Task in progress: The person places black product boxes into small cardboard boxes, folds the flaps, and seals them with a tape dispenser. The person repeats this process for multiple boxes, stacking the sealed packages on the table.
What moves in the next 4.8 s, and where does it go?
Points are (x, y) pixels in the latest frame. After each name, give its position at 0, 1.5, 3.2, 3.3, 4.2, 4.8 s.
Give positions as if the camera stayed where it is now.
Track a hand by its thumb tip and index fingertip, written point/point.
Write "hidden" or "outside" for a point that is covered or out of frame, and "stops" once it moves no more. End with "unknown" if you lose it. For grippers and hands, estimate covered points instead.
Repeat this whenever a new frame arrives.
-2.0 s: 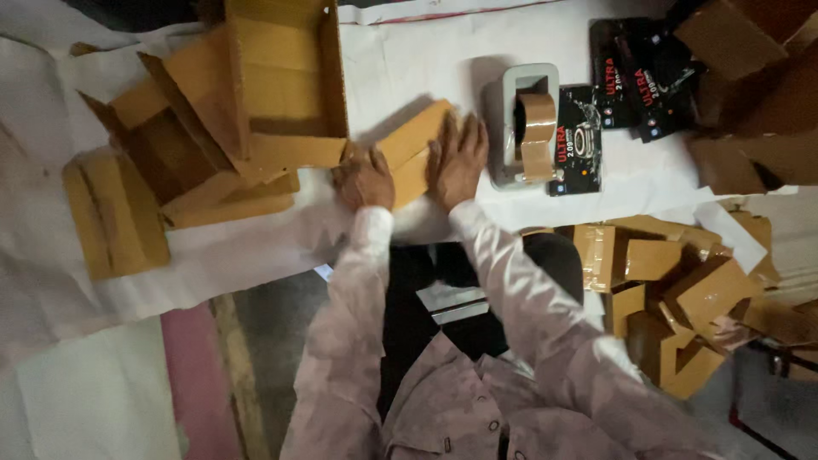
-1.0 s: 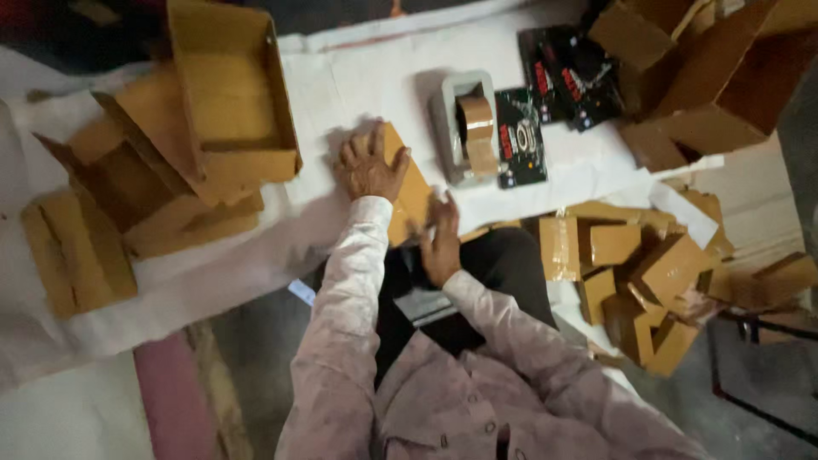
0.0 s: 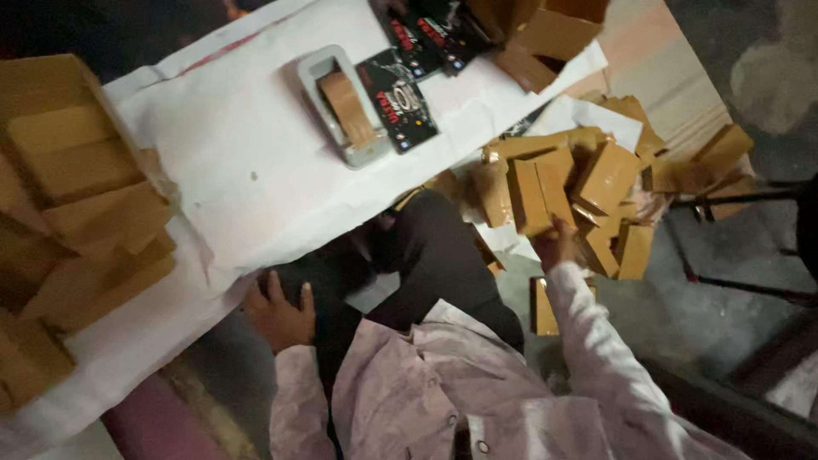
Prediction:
small taped brown cardboard box: (541, 194) hidden (507, 161) stops
large open brown cardboard box: (560, 23) (560, 23) outside outside outside outside
left hand: (306, 283)/(272, 271) (278, 256)/(270, 264) (280, 243)/(273, 252) (279, 243)/(273, 254) (286, 244)/(278, 244) (278, 241)/(277, 243)
right hand: (559, 210)/(550, 208) (462, 32)/(487, 2) (531, 36)/(527, 27) (471, 111)/(462, 104) (116, 303)/(58, 308) (224, 189)/(201, 181)

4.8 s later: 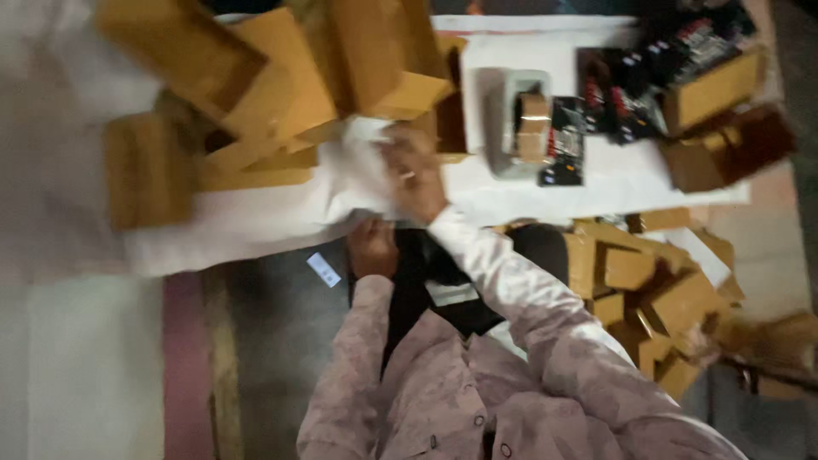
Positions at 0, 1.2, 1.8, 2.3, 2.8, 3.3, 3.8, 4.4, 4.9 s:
small brown cardboard box with flaps: (447, 109) (435, 112) (438, 140) (434, 127) (434, 134) (432, 132) (431, 131) (437, 136) (432, 147)
black Ultra smartwatch product box: (564, 141) (534, 165) (468, 144) (435, 131) (436, 142) (431, 138) (428, 132) (437, 131) (427, 141)
left hand: (390, 226)/(386, 227) (425, 169)/(426, 154) (433, 207)/(427, 182) (423, 193)/(416, 164) (416, 193)/(419, 194) (414, 197)/(419, 188) (420, 190)/(417, 172) (421, 92)/(421, 63) (399, 117)/(406, 91)
right hand: (394, 163)/(386, 149) (583, 182)/(533, 167) (486, 154)/(469, 159) (413, 166)/(453, 149) (451, 175)/(468, 149) (446, 167)/(458, 151) (446, 182)/(458, 158) (466, 168)/(468, 129) (464, 170)/(470, 133)

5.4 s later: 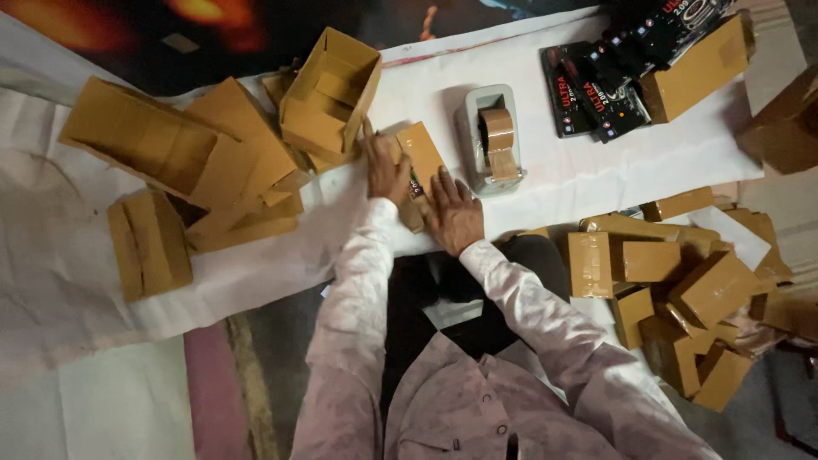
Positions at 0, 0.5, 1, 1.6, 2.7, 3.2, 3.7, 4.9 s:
small brown cardboard box with flaps: (415, 176) (413, 168) (416, 179) (412, 164) (404, 188) (409, 175) (407, 182) (418, 174)
left hand: (413, 154)/(396, 138) (449, 184)/(415, 136) (457, 225)/(412, 161) (421, 171)/(409, 134) (450, 200)/(430, 154) (495, 191)/(438, 139) (493, 196)/(434, 140) (438, 213)/(386, 160)
right hand: (426, 210)/(437, 171) (489, 207)/(493, 201) (490, 168)/(504, 169) (432, 212)/(437, 216) (448, 184)/(447, 161) (499, 158)/(505, 170) (506, 183)/(507, 191) (442, 187)/(453, 179)

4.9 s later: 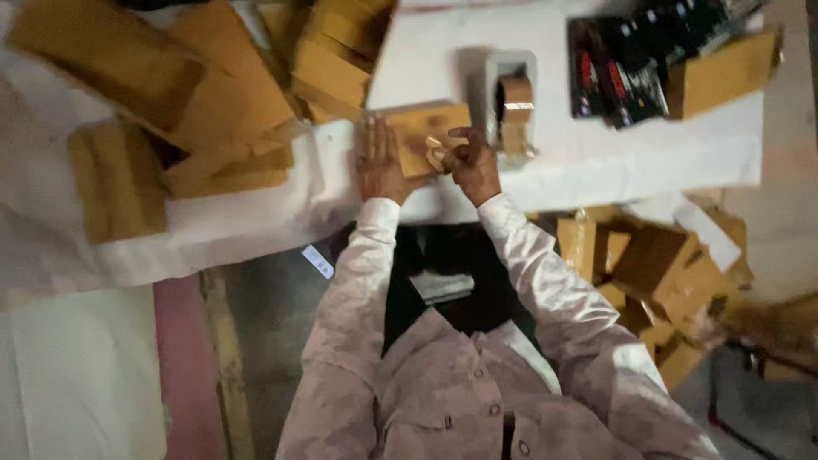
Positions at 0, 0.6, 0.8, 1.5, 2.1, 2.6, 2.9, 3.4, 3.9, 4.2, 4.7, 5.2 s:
small brown cardboard box with flaps: (419, 141) (427, 146) (427, 144) (420, 150) (412, 149) (410, 150) (410, 148) (396, 161) (428, 136) (428, 143) (428, 146) (429, 150)
left hand: (435, 185)/(386, 122) (432, 182)/(392, 123) (433, 183)/(393, 122) (449, 123)/(424, 103) (436, 110)/(421, 112) (490, 178)/(452, 104) (496, 170)/(450, 99) (484, 163)/(442, 96) (456, 179)/(412, 102) (457, 180)/(412, 108) (443, 180)/(414, 110) (436, 181)/(413, 116)
right hand: (443, 158)/(455, 150) (445, 130)/(471, 121) (445, 138)/(466, 126) (440, 195)/(447, 180) (528, 170)/(535, 167) (509, 137)/(519, 140) (511, 158)/(523, 152) (502, 182)/(519, 176) (480, 135)/(474, 107) (462, 119)/(477, 106) (421, 183)/(449, 125) (435, 237)/(439, 191)

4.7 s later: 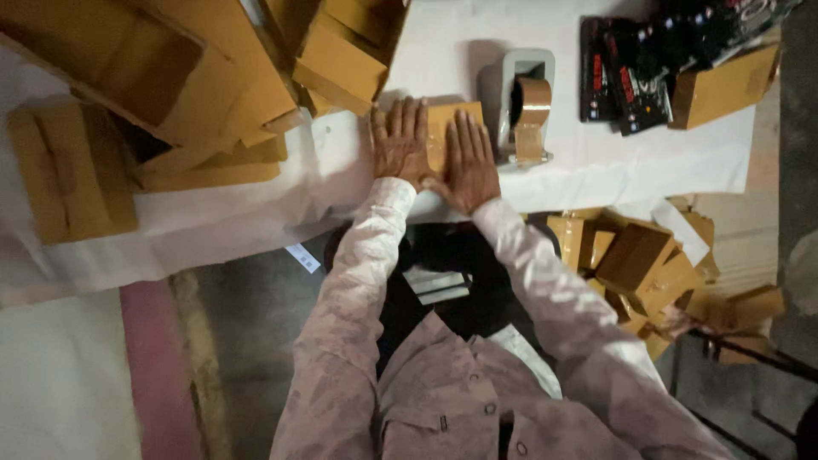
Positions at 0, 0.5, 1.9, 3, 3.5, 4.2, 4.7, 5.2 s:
left hand: (443, 177)/(419, 101) (434, 177)/(418, 107) (461, 158)/(449, 99) (460, 158)/(438, 98) (457, 149)/(437, 95) (443, 122)/(437, 88) (445, 124)/(435, 89) (441, 162)/(425, 118)
right hand: (422, 179)/(454, 120) (432, 236)/(439, 189) (521, 144)/(530, 143) (525, 179)/(543, 181) (506, 175)/(524, 176) (454, 177)/(476, 160) (452, 203)/(468, 192) (440, 216)/(446, 175)

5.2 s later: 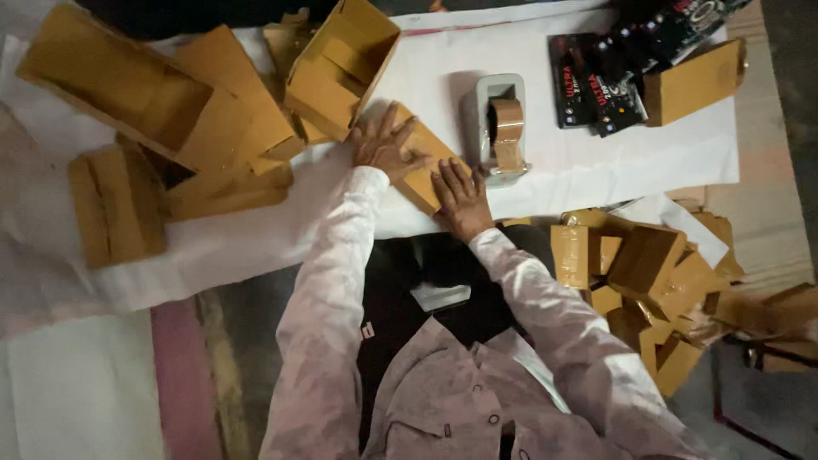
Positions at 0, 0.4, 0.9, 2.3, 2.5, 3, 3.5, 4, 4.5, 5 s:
small brown cardboard box with flaps: (417, 158) (406, 171) (390, 159) (395, 160) (395, 158) (402, 175) (421, 168) (401, 191) (577, 254) (674, 226)
left hand: (430, 163)/(412, 123) (388, 139)/(370, 123) (357, 145)/(353, 146) (382, 169)/(350, 180) (384, 178)/(367, 197) (418, 135)/(402, 106) (416, 111)/(389, 115) (375, 152)/(357, 157) (439, 228)/(439, 219) (379, 253)/(353, 230)
right hand: (435, 215)/(436, 174) (424, 163)/(442, 128) (387, 146)/(385, 113) (389, 161)/(411, 126) (386, 150)/(399, 112) (393, 173)/(400, 133) (442, 192)/(472, 180) (441, 180)/(456, 177) (609, 277)/(607, 269) (673, 218)/(665, 227)

